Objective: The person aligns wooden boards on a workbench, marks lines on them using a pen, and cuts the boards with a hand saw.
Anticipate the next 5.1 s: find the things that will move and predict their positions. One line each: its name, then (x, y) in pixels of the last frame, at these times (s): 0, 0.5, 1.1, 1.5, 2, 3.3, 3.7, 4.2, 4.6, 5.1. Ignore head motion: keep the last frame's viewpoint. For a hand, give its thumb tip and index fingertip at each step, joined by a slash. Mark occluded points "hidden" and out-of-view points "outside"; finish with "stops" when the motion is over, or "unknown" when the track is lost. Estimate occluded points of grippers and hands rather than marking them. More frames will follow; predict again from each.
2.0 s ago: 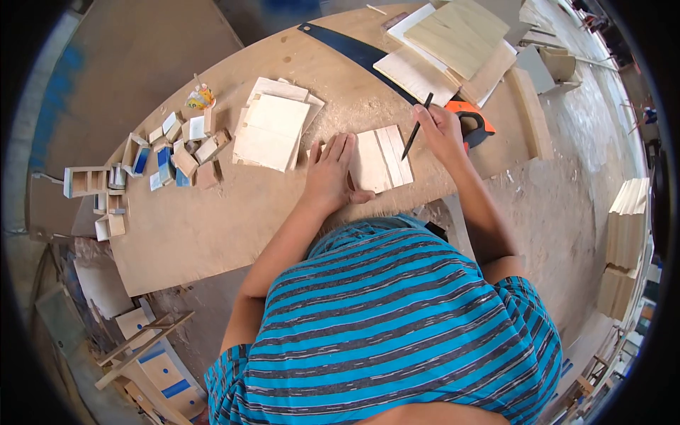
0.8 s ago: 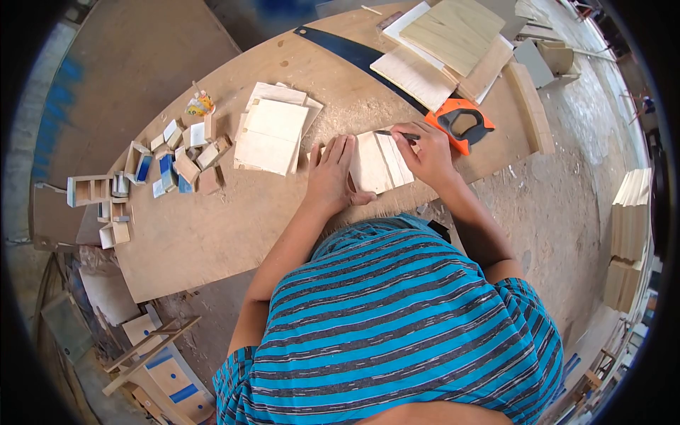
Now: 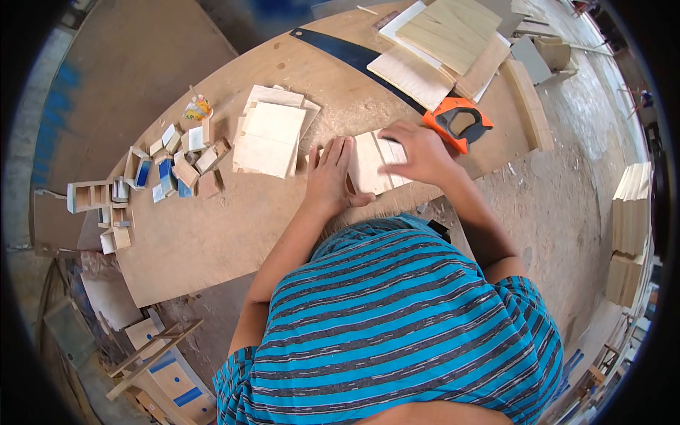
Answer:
black pen: (385, 145) (374, 155) (372, 155) (374, 155) (374, 154) (429, 104) (400, 133) (392, 146) (420, 231) (409, 161)
left hand: (369, 202)/(347, 138) (364, 205)/(346, 136) (357, 204)/(341, 132) (357, 204)/(339, 132) (352, 198)/(330, 130) (369, 199)/(354, 140) stops
right hand: (388, 167)/(386, 134) (387, 193)/(362, 138) (387, 193)/(359, 139) (386, 193)/(360, 138) (387, 193)/(362, 139) (409, 116)/(413, 118) (394, 132)/(401, 138) (381, 145)/(384, 143) (415, 225)/(417, 226) (405, 166)/(405, 159)

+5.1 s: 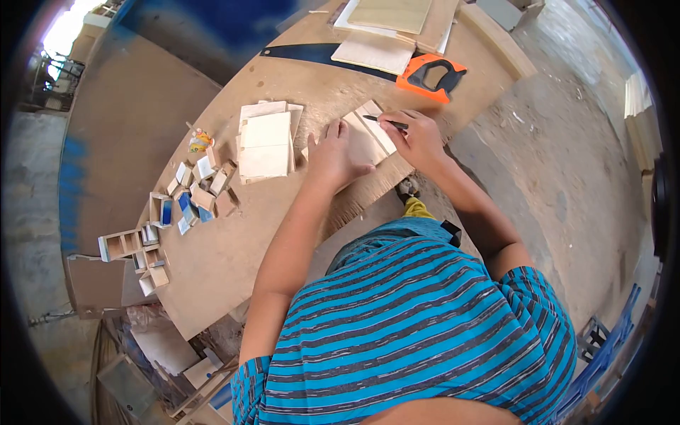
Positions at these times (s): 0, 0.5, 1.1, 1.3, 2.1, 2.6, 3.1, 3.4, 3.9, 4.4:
black pen: (387, 121) (374, 119) (435, 145) (424, 119) (359, 89) (341, 93) (346, 98) (351, 102) stops
small wooden block: (362, 143) (361, 143) (358, 143) (358, 144) (305, 219) (306, 212) (306, 209) stops
left hand: (368, 170)/(340, 121) (368, 170)/(340, 123) (370, 171)/(340, 123) (371, 175)/(342, 122) (331, 237)/(282, 208) (332, 230)/(283, 200) (333, 229)/(284, 196) stops
right hand: (384, 126)/(383, 121) (372, 123)/(371, 118) (427, 135)/(439, 144) (414, 125)/(427, 134) (357, 96)/(362, 94) (350, 94)/(340, 93) (349, 95)/(340, 90) (358, 99)/(356, 94) (370, 99)/(369, 95) (372, 98)/(368, 97)

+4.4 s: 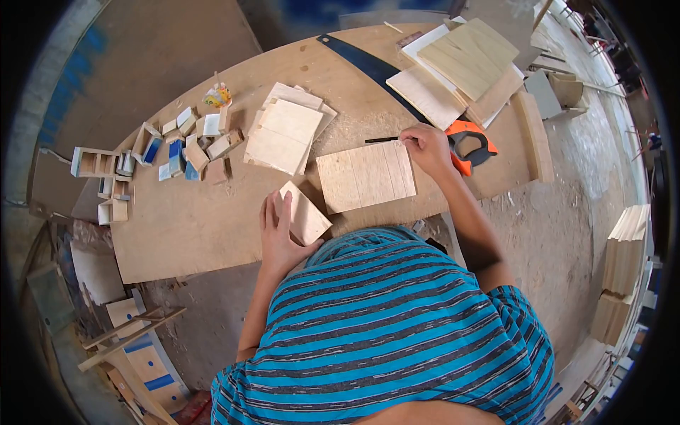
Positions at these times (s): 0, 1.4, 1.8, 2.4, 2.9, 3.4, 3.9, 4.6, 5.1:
small wooden block: (304, 214) hidden (300, 216) (307, 211) (336, 194) (354, 175) (349, 181) (333, 184) (336, 183)
right hand: (407, 141)/(405, 138) (399, 145)/(399, 141) (441, 134)/(436, 132) (433, 147)/(433, 144) (350, 200)/(343, 178) (368, 204)/(373, 154) (365, 209)/(333, 157) (351, 213)/(318, 160) (351, 211)/(317, 161)

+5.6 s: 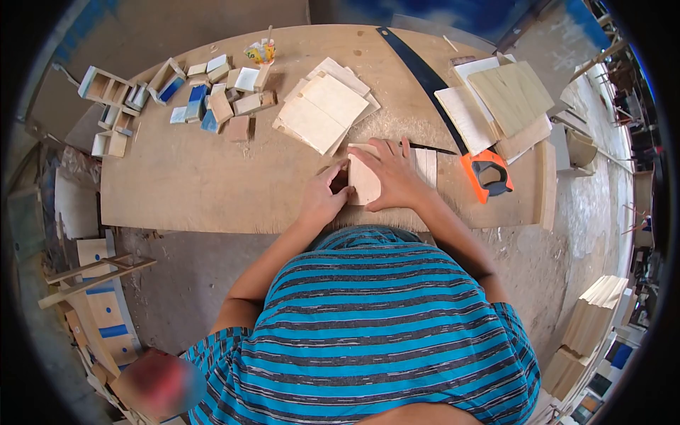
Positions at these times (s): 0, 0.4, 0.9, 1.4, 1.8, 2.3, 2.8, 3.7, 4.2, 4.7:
black pen: (429, 148) (429, 148) (423, 146) (422, 145) (429, 138) (431, 134) (430, 136) (437, 142) stops
right hand: (373, 205)/(354, 147) (380, 193)/(378, 141) (416, 166)/(415, 146) (443, 156)/(438, 145) (445, 152)/(442, 142) (439, 153)/(442, 152) (448, 156)/(443, 144) (387, 211)/(377, 148) (384, 210)/(377, 148) (381, 210)/(371, 150)

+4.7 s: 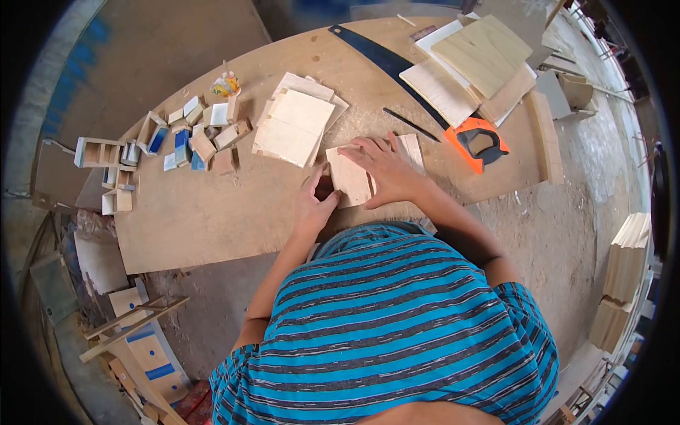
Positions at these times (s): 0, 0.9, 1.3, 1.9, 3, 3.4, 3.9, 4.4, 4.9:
hand saw with orange handle: (419, 97) (419, 97) (419, 97) (419, 97) (419, 97) (419, 97) (418, 101) (426, 95) (413, 138)
left hand: (336, 193)/(325, 164) (353, 201)/(345, 159) (359, 216)/(364, 146) (360, 210)/(367, 140) (360, 210)/(349, 142) (359, 209)/(349, 142) (357, 205)/(354, 139) (361, 206)/(349, 140) (364, 179)/(352, 141)
right hand: (371, 207)/(344, 151) (483, 151)/(485, 146) (465, 159)/(467, 153) (450, 162)/(451, 152) (431, 167)/(428, 153) (425, 161)/(420, 154) (483, 167)/(476, 153) (465, 158)/(468, 154) (454, 204)/(457, 209)

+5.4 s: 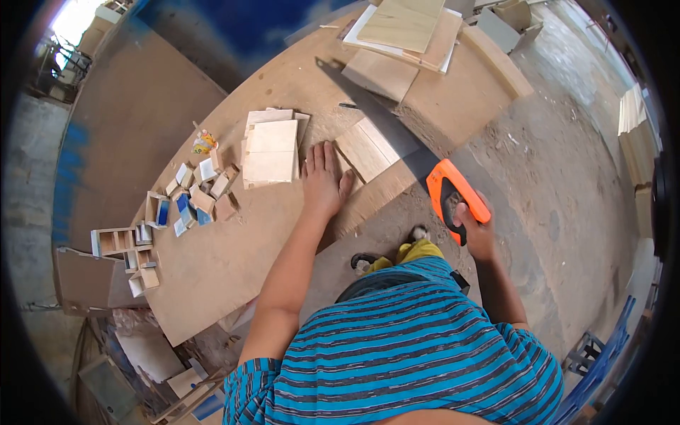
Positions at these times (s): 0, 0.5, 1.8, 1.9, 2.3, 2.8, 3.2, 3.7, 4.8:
small wooden block: (340, 172) (344, 158) (353, 162) (360, 152) (362, 148) (362, 150) (325, 163) (327, 170) (327, 172)
hand saw with orange handle: (406, 146) (488, 148) (463, 178) (463, 178) (465, 187) (466, 188) (465, 197) (452, 196) (454, 193)
left hand: (348, 172)/(326, 143) (366, 160)/(337, 132) (373, 172)/(348, 133) (377, 159)/(356, 125) (374, 141)/(355, 120) (370, 142)/(357, 122) (334, 149)/(317, 128) (333, 165)/(316, 139) (331, 167)/(318, 143)
right hand: (459, 203)/(461, 206) (515, 240)/(519, 239) (501, 253)/(506, 253) (499, 253)/(505, 252) (499, 261)/(504, 260) (496, 261)/(503, 260) (495, 271)/(502, 268) (488, 267)/(495, 265) (489, 263)/(497, 262)

